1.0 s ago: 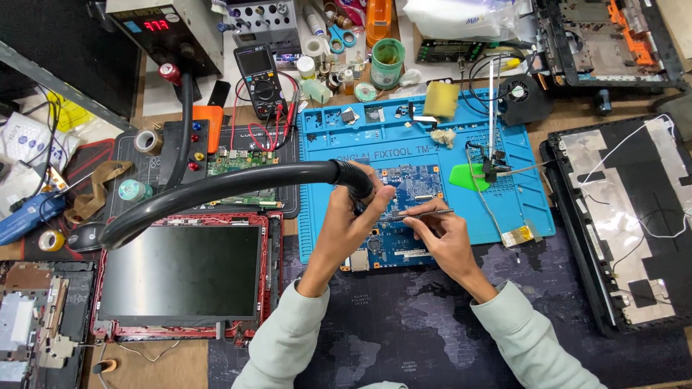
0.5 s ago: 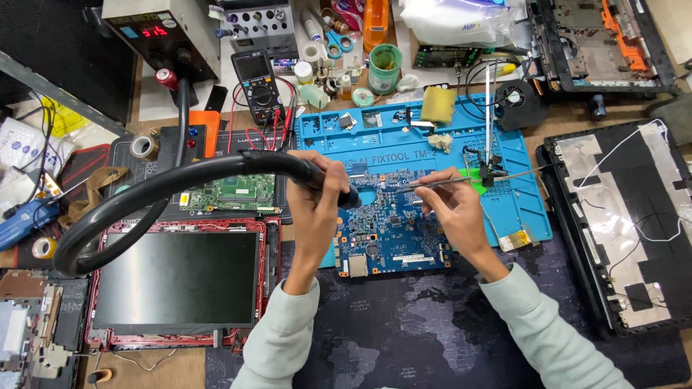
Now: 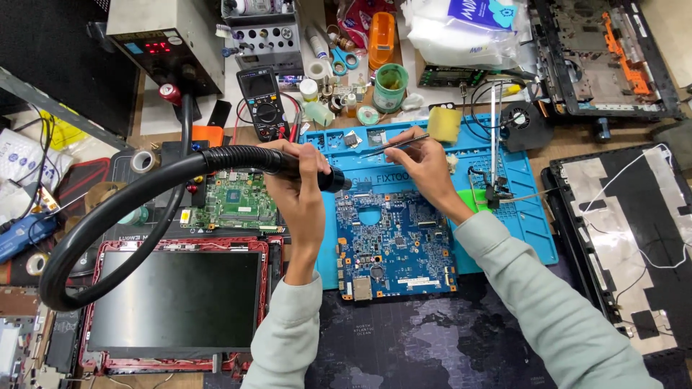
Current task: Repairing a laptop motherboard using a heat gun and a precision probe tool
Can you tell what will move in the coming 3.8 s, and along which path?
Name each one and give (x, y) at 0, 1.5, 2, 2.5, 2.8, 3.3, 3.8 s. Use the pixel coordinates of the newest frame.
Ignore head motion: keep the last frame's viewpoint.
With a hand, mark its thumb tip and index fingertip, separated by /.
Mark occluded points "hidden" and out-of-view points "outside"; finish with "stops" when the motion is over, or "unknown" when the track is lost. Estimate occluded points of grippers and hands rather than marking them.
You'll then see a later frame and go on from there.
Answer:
black heat gun with hose: (294, 169) (299, 170) (345, 216) (358, 217) (357, 217) (361, 217) (362, 216)
metal precision tweezers: (396, 145) (403, 162) (428, 243) (423, 244) stops
left hand: (306, 144)/(302, 154) (314, 148)/(307, 157) (378, 216)/(372, 221) (390, 222)/(387, 228) stops
right hand: (385, 151)/(389, 142) (391, 166)/(393, 160) (410, 246)/(409, 239) (404, 249)/(403, 241) stops

